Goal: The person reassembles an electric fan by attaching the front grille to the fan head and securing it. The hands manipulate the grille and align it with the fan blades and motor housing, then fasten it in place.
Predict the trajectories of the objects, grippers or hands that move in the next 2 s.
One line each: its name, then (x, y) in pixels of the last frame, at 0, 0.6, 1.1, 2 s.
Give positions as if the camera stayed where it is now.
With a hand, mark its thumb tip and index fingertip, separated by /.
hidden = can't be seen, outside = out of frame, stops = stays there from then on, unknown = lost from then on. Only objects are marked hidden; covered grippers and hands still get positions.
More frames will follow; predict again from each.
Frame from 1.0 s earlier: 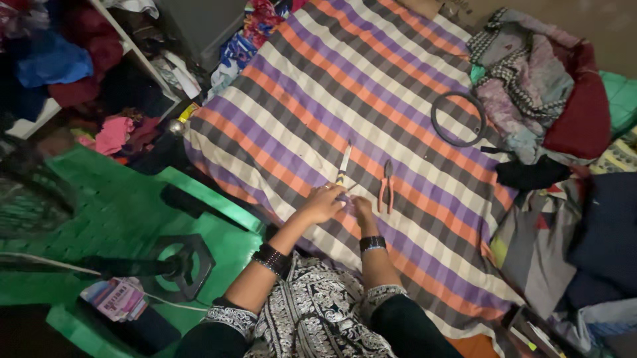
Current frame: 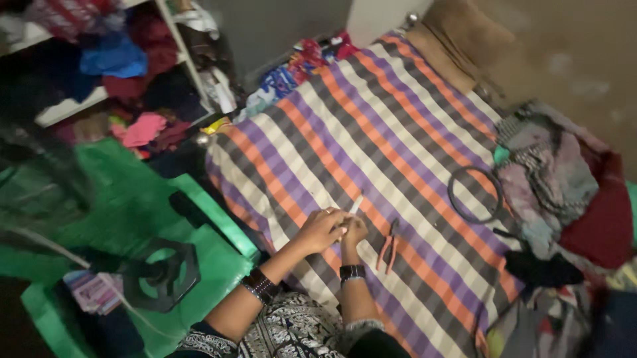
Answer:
black pedestal fan: (35, 189) (35, 189) outside outside
small dark metal fasteners: (343, 226) (187, 218) outside hidden
left hand: (343, 230)/(348, 218) (137, 228)/(131, 222) outside outside
right hand: (351, 208)/(346, 208) (178, 219)/(175, 204) outside outside

